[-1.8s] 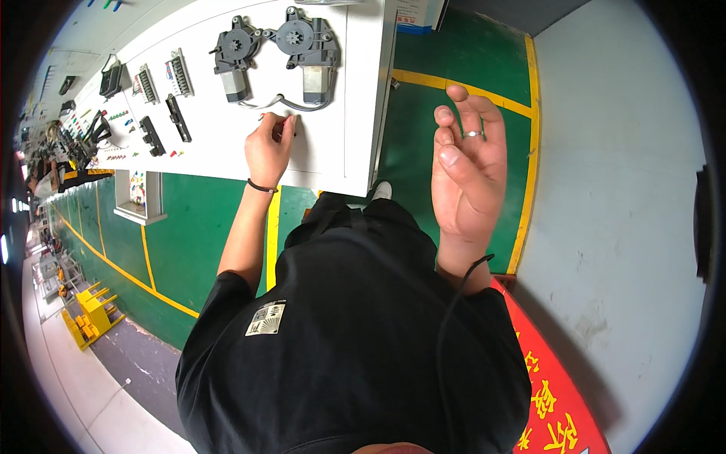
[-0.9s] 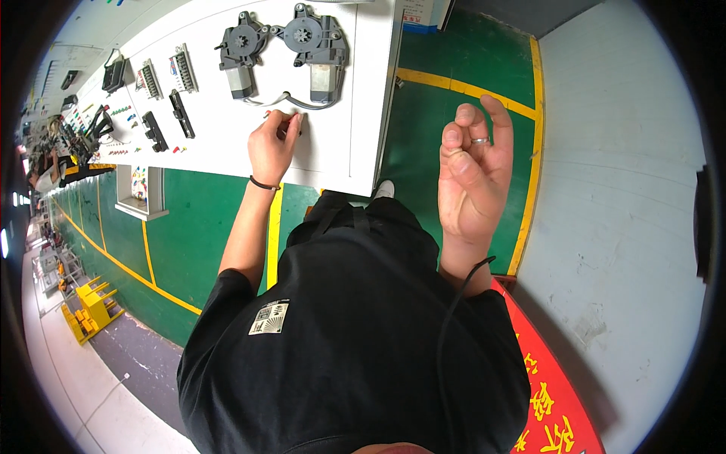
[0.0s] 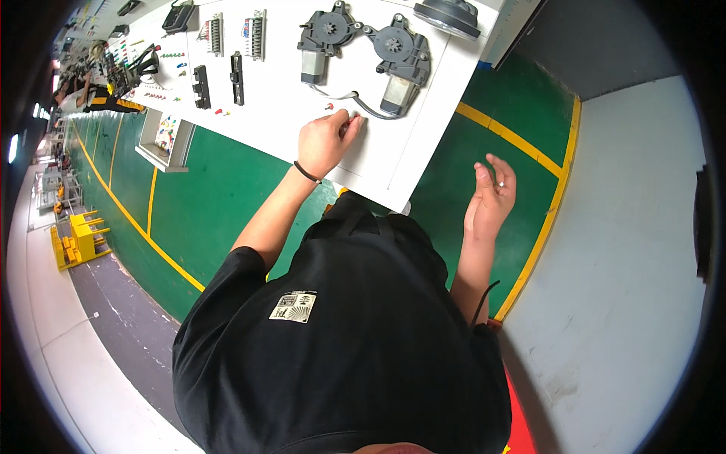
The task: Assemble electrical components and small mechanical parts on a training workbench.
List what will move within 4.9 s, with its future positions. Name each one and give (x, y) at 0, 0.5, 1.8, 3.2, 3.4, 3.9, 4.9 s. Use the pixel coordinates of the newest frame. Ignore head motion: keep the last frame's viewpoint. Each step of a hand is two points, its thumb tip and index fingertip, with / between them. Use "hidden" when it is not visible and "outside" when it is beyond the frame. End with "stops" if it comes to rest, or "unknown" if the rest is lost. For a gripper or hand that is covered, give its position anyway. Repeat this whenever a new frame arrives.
black terminal cap: hidden outside outside hidden hidden hidden (421, 4)
left hand: (359, 121)/(342, 130) (316, 138)/(306, 148) (186, 136)/(186, 136) outside outside (402, 3)/outside (398, 1)/outside
right hand: (481, 171)/(495, 158) (475, 187)/(484, 180) (316, 136)/(324, 125) (427, 3)/(432, 7) outside (431, 6)/(434, 8) (417, 0)/(433, 3)

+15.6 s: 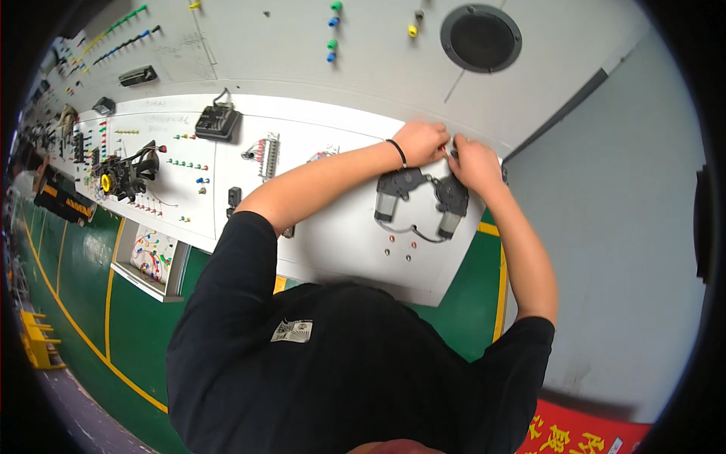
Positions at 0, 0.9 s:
left hand: (443, 151)/(439, 145) (453, 159)/(454, 150)

